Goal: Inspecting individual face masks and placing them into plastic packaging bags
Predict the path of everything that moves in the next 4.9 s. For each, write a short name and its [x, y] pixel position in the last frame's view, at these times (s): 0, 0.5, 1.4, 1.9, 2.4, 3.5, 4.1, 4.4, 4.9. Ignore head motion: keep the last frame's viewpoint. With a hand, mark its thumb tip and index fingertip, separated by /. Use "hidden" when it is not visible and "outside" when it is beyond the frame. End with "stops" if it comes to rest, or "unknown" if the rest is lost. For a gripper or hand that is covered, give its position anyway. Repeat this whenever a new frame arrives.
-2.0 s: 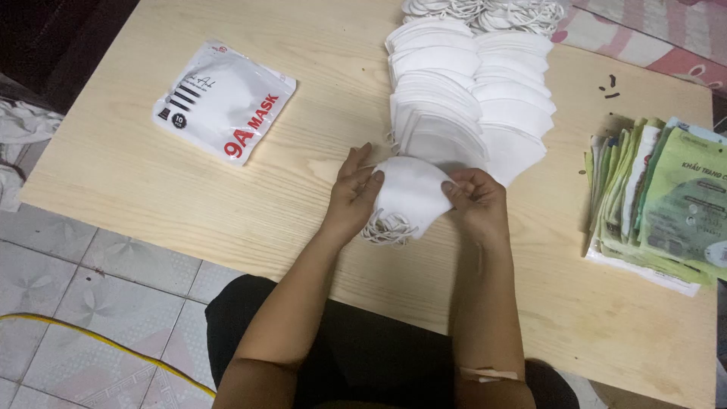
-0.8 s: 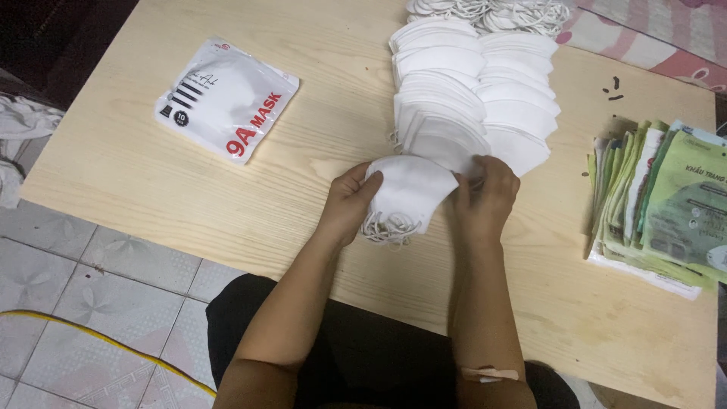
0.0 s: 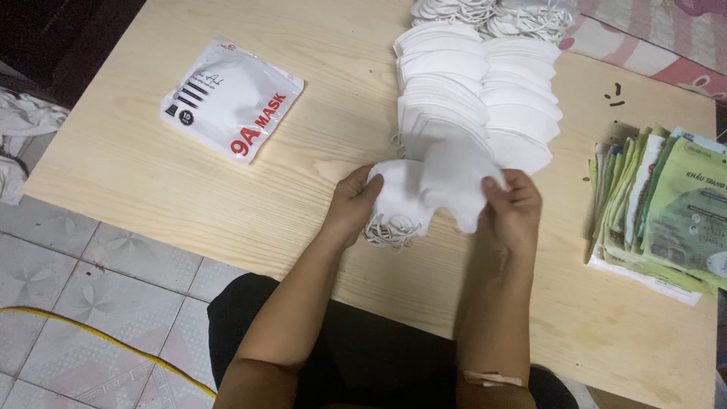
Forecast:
white face mask: [459, 182] [418, 194] hidden hidden hidden hidden hidden hidden hidden
white face mask: hidden [451, 143] [491, 157] [458, 191] [415, 189] hidden hidden hidden hidden
white face mask: hidden hidden hidden hidden [447, 140] [447, 140] [444, 145] [450, 148] [502, 151]
right hand: [490, 175]/[498, 176] [450, 183]/[455, 182] [531, 171]/[543, 177] [485, 173]/[487, 169] [459, 177]/[463, 174] [446, 177]/[449, 178] [455, 174]/[478, 166] [485, 168]/[491, 168] [552, 175]/[559, 174]

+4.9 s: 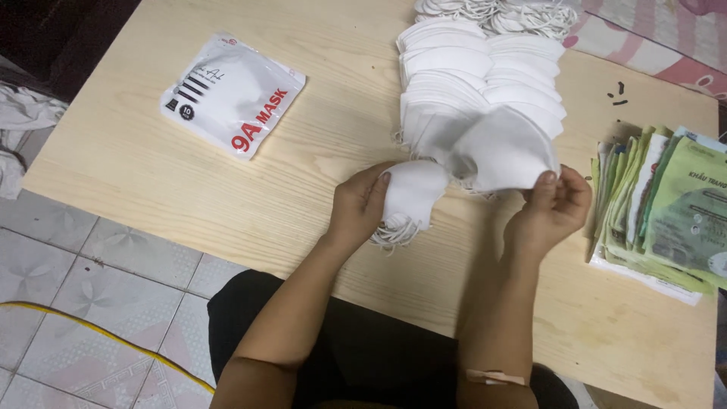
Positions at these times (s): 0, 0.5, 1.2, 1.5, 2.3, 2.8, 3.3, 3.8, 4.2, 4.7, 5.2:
stack of white face masks: [409, 198] [406, 208] [412, 206] [412, 210] [421, 206] [431, 228] [423, 228] [421, 231] [420, 226] [418, 222] [293, 150]
white face mask: [505, 150] [423, 195] [419, 201] hidden hidden hidden hidden hidden hidden hidden hidden
small stack of white face masks: hidden hidden hidden [388, 190] [388, 190] [388, 190] [388, 190] [388, 190] [388, 190] [388, 190] [383, 204]
left hand: [391, 173]/[401, 164] [385, 169]/[402, 165] [388, 174]/[402, 171] [387, 181]/[397, 177] [404, 193]/[420, 187] [421, 211]/[438, 201] [416, 201]/[437, 199] [415, 208]/[434, 206] [412, 199]/[430, 199] [418, 213]/[429, 185] [248, 136]/[248, 117]
right hand: [555, 175]/[562, 174] [471, 180]/[479, 172] [432, 191]/[445, 176] [422, 196]/[438, 172] [448, 208]/[451, 204] [440, 219]/[439, 216] [435, 211]/[435, 209] [432, 207]/[431, 207] [425, 209]/[430, 206] [425, 198]/[431, 195] [399, 198]/[416, 171]

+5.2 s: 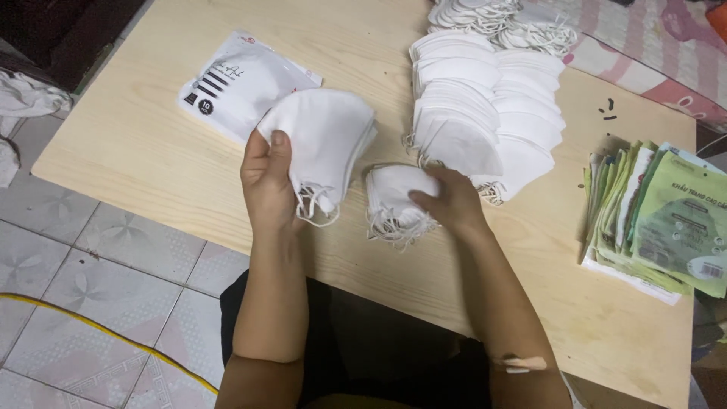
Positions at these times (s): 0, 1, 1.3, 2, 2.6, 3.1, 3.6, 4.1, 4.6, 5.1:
stack of white face masks: [320, 142] [382, 169] [384, 162] [432, 214] [405, 180] [401, 179] [406, 181] [425, 194] [396, 172] [406, 181]
small stack of white face masks: [400, 198] [456, 160] [483, 164] [483, 164] [483, 164] [483, 164] hidden hidden hidden hidden
white face mask: hidden [455, 152] [480, 170] [441, 210] hidden hidden hidden hidden hidden hidden
white face mask: hidden hidden hidden [471, 155] [463, 166] [463, 169] [464, 184] [443, 187] hidden hidden
white face mask: hidden hidden hidden hidden hidden hidden hidden hidden [473, 175] [494, 164]
left hand: [280, 127]/[279, 109] [351, 149]/[356, 134] [360, 152]/[369, 137] [421, 190]/[429, 170] [378, 163]/[385, 145] [374, 159]/[380, 144] [380, 159]/[385, 144] [393, 163]/[402, 155] [370, 156]/[373, 139] [381, 161]/[386, 149]
right hand: [409, 194]/[425, 170] [462, 163]/[475, 144] [499, 173]/[514, 168] [455, 202]/[464, 199] [482, 188]/[500, 169] [481, 181]/[494, 171] [491, 180]/[500, 172] [467, 186]/[474, 184] [505, 176]/[514, 174] [531, 172]/[527, 171]

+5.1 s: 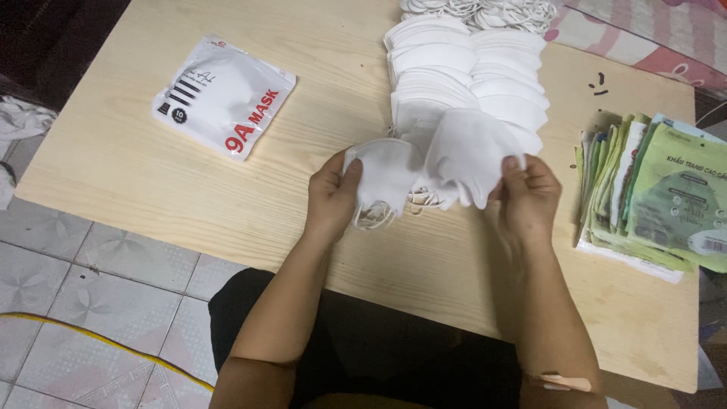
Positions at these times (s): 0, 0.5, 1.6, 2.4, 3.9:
stack of white face masks: [383, 177] [403, 190] [379, 174] [380, 173] [385, 185]
white face mask: [473, 153] [412, 183] hidden hidden hidden
white face mask: hidden hidden [464, 166] [391, 163] hidden
white face mask: hidden hidden hidden [452, 160] [448, 175]
left hand: [355, 159]/[361, 146] [375, 166]/[377, 153] [354, 158]/[359, 144] [344, 151]/[350, 143] [366, 165]/[370, 158]
right hand: [510, 159]/[507, 158] [449, 178]/[446, 178] [498, 172]/[503, 168] [456, 177]/[472, 160] [496, 165]/[496, 158]

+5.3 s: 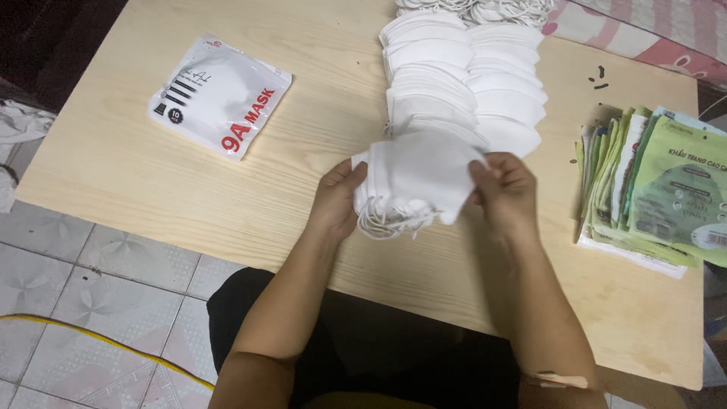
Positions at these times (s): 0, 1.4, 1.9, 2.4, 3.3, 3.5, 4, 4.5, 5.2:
stack of white face masks: [389, 186] [398, 190] [422, 217] [431, 219] [432, 228] [434, 227] [427, 236] [433, 244] [426, 232]
left hand: [365, 165]/[370, 158] [368, 164]/[373, 157] [399, 186]/[405, 181] [401, 193]/[418, 177] [396, 207]/[411, 188] [408, 208]/[421, 196] [436, 223]/[437, 207] [429, 250]/[443, 230] [417, 240]/[427, 216]
right hand: [477, 164]/[480, 159] [482, 163]/[491, 155] [457, 210]/[452, 201] [445, 245]/[444, 225] [421, 245]/[426, 219] [422, 239]/[433, 230] [444, 236]/[435, 220] [430, 248]/[429, 225] [424, 242]/[423, 224]

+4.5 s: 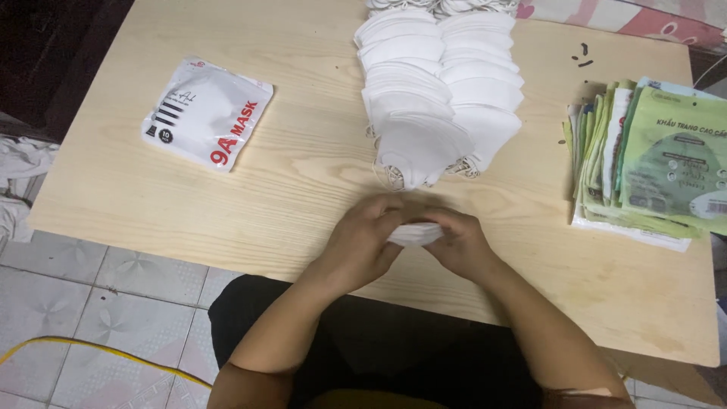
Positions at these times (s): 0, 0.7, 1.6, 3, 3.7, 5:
stack of white face masks: [413, 233] [410, 223] [416, 203] [391, 234] stops
left hand: [405, 239]/[416, 218] [398, 232]/[406, 206] [404, 235]/[405, 170] [362, 170]/[380, 197] [361, 168]/[375, 196] [366, 165]/[375, 190]
right hand: [415, 238]/[411, 216] [410, 233]/[409, 215] [415, 225]/[431, 180] [413, 239]/[407, 212] [416, 231]/[409, 209] [414, 235]/[408, 219]

